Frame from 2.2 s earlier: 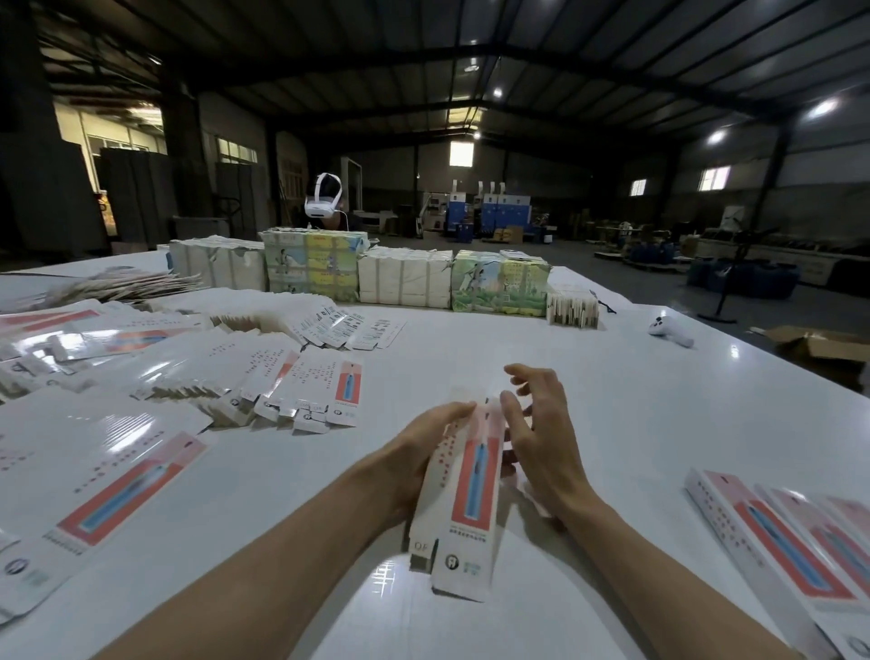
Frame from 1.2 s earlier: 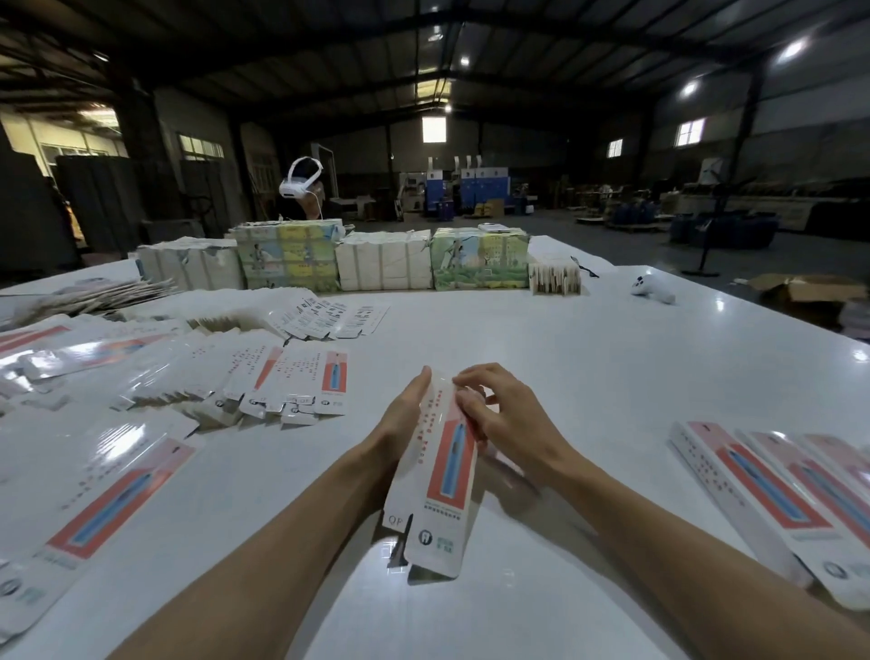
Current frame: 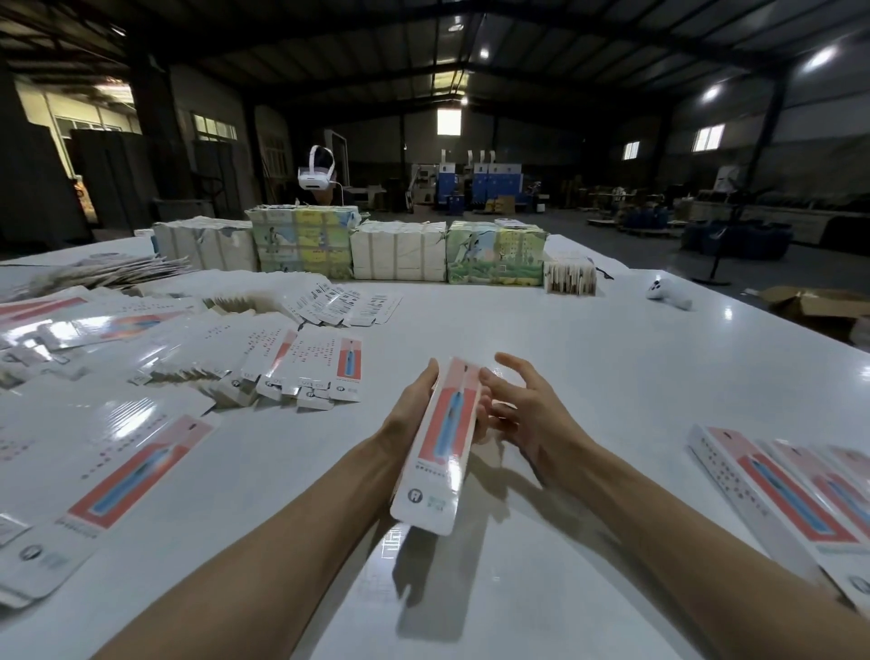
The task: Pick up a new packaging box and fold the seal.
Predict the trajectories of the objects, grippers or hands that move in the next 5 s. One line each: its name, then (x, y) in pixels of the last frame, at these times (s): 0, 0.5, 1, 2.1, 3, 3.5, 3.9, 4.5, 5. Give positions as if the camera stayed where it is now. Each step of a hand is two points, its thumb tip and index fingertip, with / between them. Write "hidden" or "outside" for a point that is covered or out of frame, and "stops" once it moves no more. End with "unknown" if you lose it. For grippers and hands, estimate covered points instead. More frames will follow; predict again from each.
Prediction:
white and red toothbrush box: (440, 442) (497, 437) (467, 449) (473, 459) (478, 464) (469, 454) (470, 458) (503, 406) (734, 511)
left hand: (439, 361)/(466, 393) (467, 354)/(482, 359) (506, 410)/(472, 358) (520, 431)/(492, 364) (526, 440)/(511, 370) (511, 423)/(485, 365) (514, 426)/(483, 368) (469, 344)/(495, 357) (501, 413)/(523, 408)
right hand: (480, 370)/(486, 357) (506, 351)/(515, 339) (478, 382)/(478, 362) (520, 350)/(505, 366) (520, 372)/(509, 377) (501, 373)/(495, 372) (501, 377)/(499, 378) (481, 416)/(485, 385) (693, 469)/(692, 435)

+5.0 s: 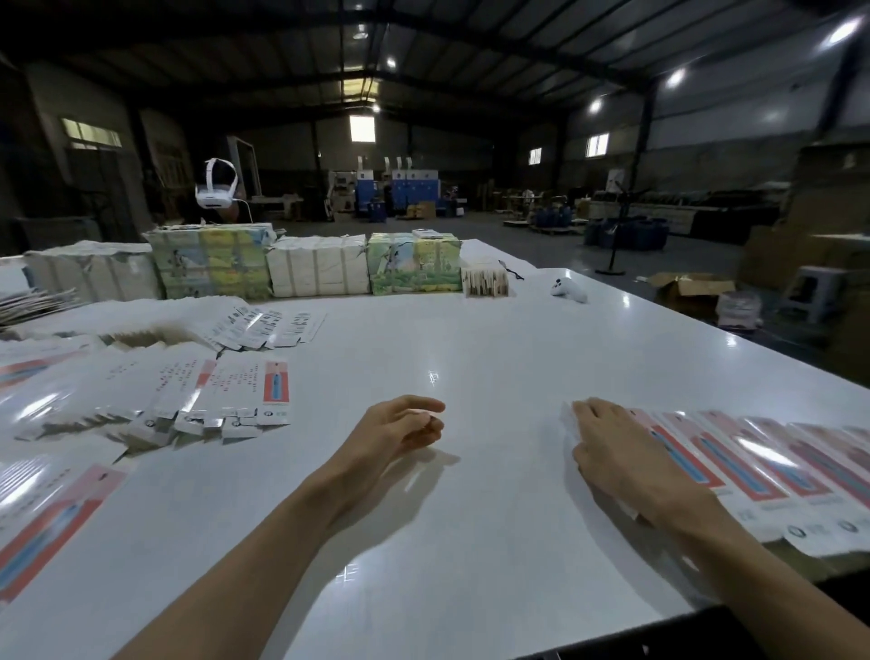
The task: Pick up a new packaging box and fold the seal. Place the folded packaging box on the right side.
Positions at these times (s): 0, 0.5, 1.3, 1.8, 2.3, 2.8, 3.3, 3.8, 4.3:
white and red toothbrush box: (612, 469) (627, 450) stops
white and red toothbrush box: (30, 538) (30, 538) (40, 545) outside (175, 456) (382, 470) (376, 476) (374, 475) (362, 467)
left hand: (424, 416)/(444, 409) (415, 416)/(436, 407) (98, 487)/(16, 458) (89, 484)/(12, 479) (210, 378)/(201, 408) (398, 378)/(408, 416) (359, 375)/(405, 408) (376, 378)/(411, 405) (388, 366)/(415, 413)
right hand: (586, 440)/(584, 412) (451, 391)/(450, 375) (419, 408)/(405, 414) (420, 410)/(405, 415) (416, 408)/(401, 414) (402, 376)/(392, 362) (393, 387)/(397, 390) (399, 378)/(402, 406) (402, 364)/(385, 374)

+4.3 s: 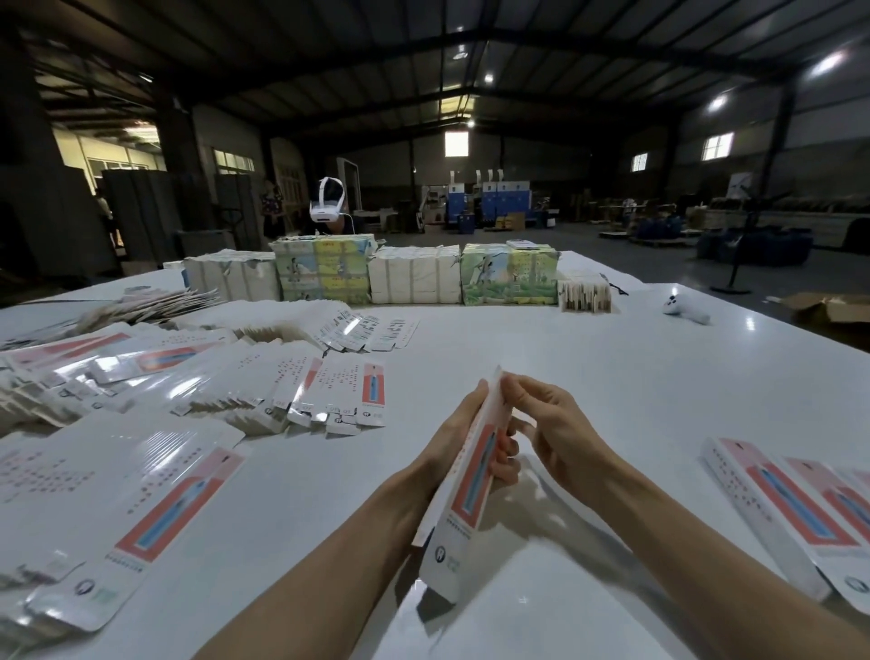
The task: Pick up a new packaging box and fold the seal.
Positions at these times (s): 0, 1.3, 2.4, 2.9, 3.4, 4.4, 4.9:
white and red toothbrush box: (465, 483) (491, 464) (482, 483) (487, 484) (490, 488) (497, 477) (515, 440)
left hand: (489, 379)/(514, 431) (529, 438)/(483, 364) (535, 462)/(510, 389) (539, 464)/(514, 391) (539, 478)/(507, 381) (530, 440)/(488, 384) (477, 385)/(494, 398)
right hand: (505, 379)/(485, 387) (500, 392)/(500, 365) (526, 394)/(518, 386) (531, 377)/(517, 391) (528, 393)/(520, 398) (513, 392)/(503, 382) (500, 443)/(513, 428)

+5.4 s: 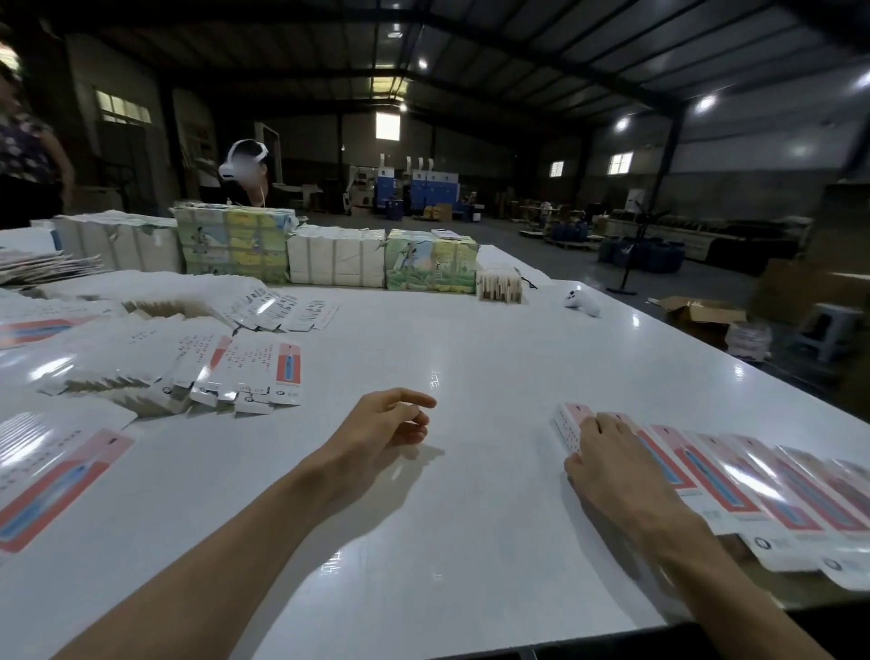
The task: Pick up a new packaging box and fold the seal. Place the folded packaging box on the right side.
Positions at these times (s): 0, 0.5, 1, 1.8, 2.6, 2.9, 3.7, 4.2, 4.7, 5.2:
white and red toothbrush box: (598, 463) (649, 462) stops
white and red toothbrush box: (34, 501) (34, 501) (34, 501) (41, 506) (330, 449) (392, 460) (383, 456) (376, 458) (367, 443) (399, 446)
left hand: (413, 411)/(435, 410) (419, 417)/(439, 416) (353, 391)/(368, 384) (115, 449)/(19, 390) (364, 366)/(375, 397) (382, 360)/(410, 408) (367, 360)/(403, 407) (383, 358)/(417, 390) (396, 367)/(409, 394) (386, 361)/(420, 392)
right hand: (576, 453)/(588, 427) (567, 427)/(578, 406) (406, 399)/(397, 403) (415, 401)/(400, 405) (413, 378)/(401, 368) (401, 375)/(392, 371) (396, 385)/(395, 381) (408, 365)/(403, 391) (404, 362)/(396, 364) (410, 358)/(421, 348)

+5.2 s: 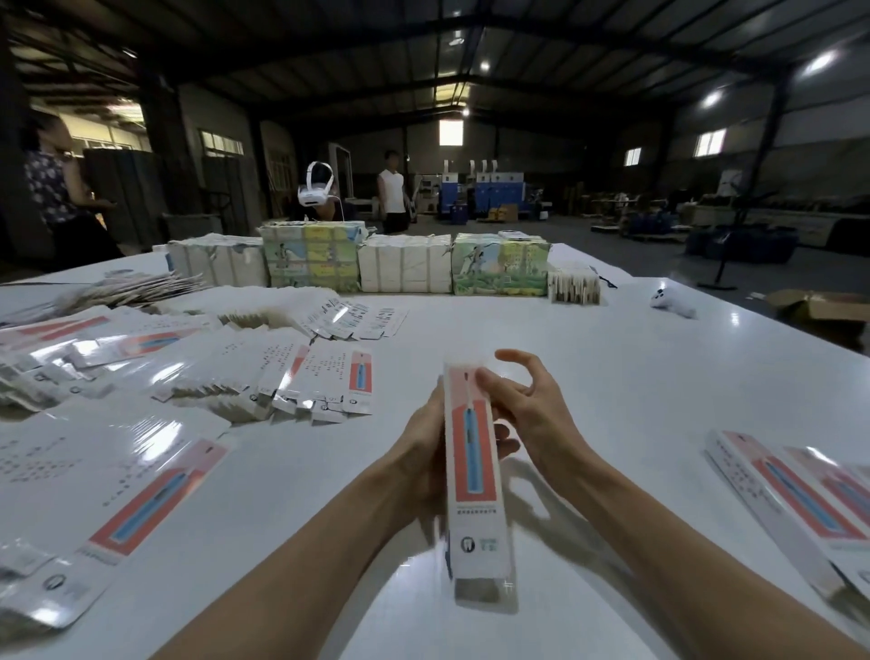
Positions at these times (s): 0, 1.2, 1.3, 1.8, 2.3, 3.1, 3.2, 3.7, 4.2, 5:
white and red toothbrush box: (474, 469) (469, 469) (468, 470) (447, 469) (459, 471) (439, 474) (435, 475) (467, 464) (575, 483) (769, 518)
left hand: (456, 372)/(493, 405) (514, 450)/(494, 380) (516, 454)/(497, 385) (513, 446)/(486, 377) (514, 454)/(486, 369) (505, 445)/(476, 375) (504, 443)/(475, 376) (469, 394)/(483, 383) (496, 394)/(508, 401) (506, 434)/(527, 430)
right hand: (482, 370)/(493, 358) (512, 375)/(495, 378) (510, 374)/(496, 374) (509, 355)/(485, 368) (507, 379)/(494, 376) (489, 383)/(485, 380) (490, 383)/(485, 382) (463, 393)/(460, 380) (544, 457)/(542, 410) (612, 430)/(616, 398)

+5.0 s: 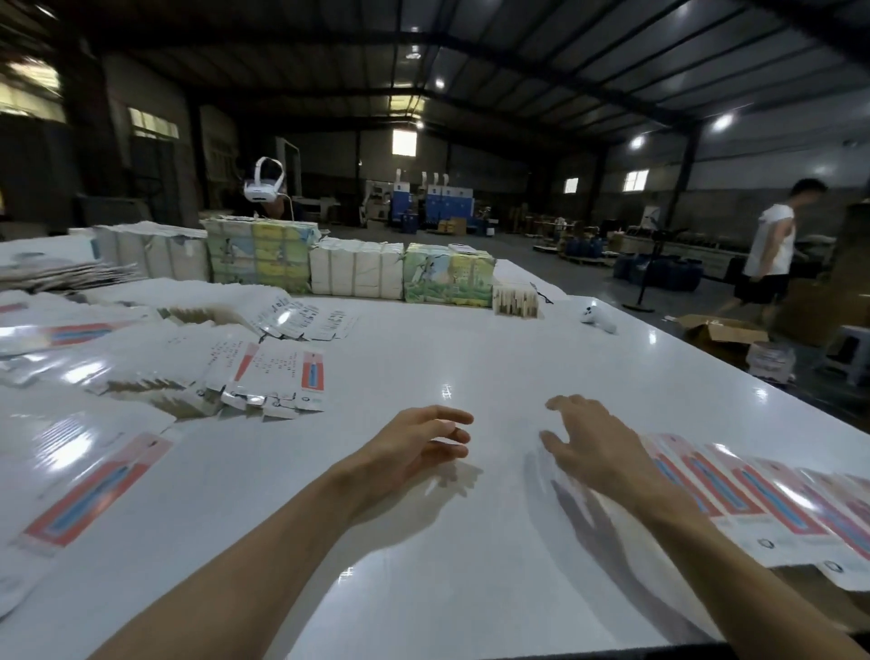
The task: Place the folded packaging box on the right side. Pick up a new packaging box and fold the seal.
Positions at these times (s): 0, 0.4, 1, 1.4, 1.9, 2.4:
white and red toothbrush box: (61, 508) (61, 508) (71, 503) (96, 484) (372, 447) (420, 461)
left hand: (452, 428)/(472, 424) (322, 405)/(315, 392) (148, 452)/(67, 411) (142, 421)/(103, 388) (382, 382)/(372, 390) (391, 363)/(428, 411)
right hand: (543, 425)/(547, 398) (437, 414)/(427, 413) (443, 416)/(430, 423) (440, 420)/(425, 428) (446, 401)/(431, 403) (427, 394)/(418, 383)

